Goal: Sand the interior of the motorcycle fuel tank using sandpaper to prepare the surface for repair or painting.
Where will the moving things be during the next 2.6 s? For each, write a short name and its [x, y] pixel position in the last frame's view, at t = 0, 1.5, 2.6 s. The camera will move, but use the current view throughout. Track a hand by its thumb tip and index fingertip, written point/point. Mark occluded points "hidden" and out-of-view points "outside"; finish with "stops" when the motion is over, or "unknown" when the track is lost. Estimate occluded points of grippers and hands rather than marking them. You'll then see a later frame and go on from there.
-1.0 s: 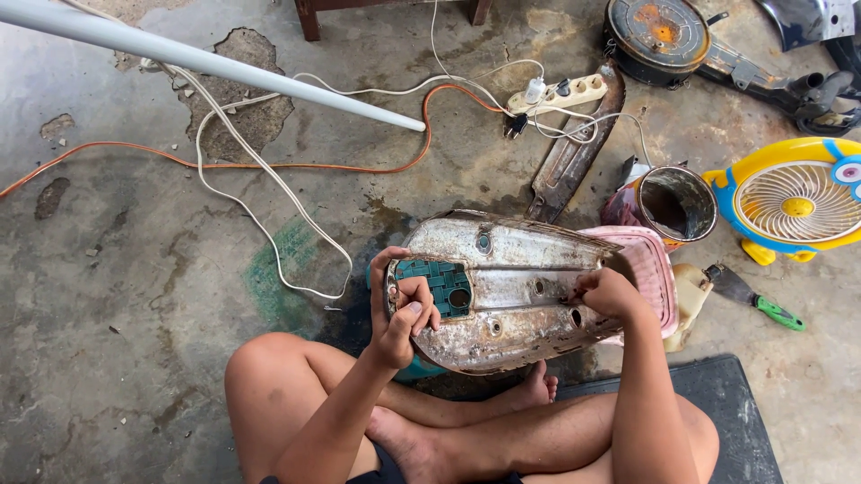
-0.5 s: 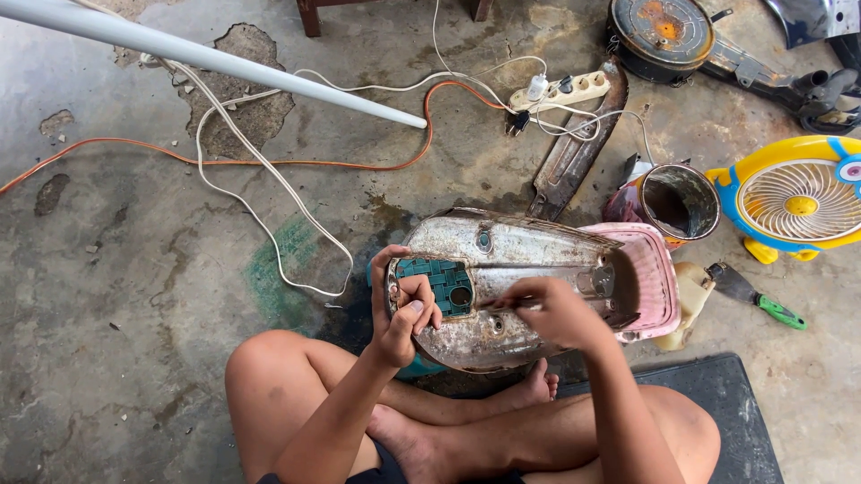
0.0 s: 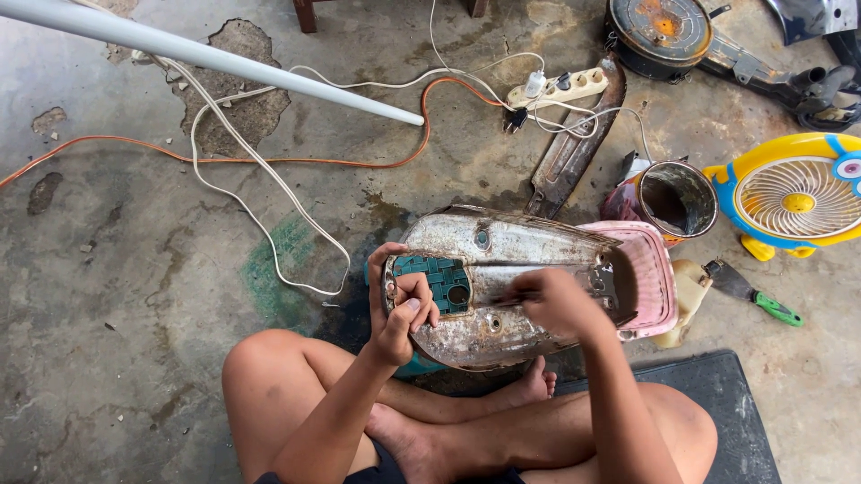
small piece of sandpaper: [509, 298] [491, 300] [562, 292]
right hand: [526, 308]/[504, 300] [510, 308]/[488, 297] [580, 292]/[559, 296]

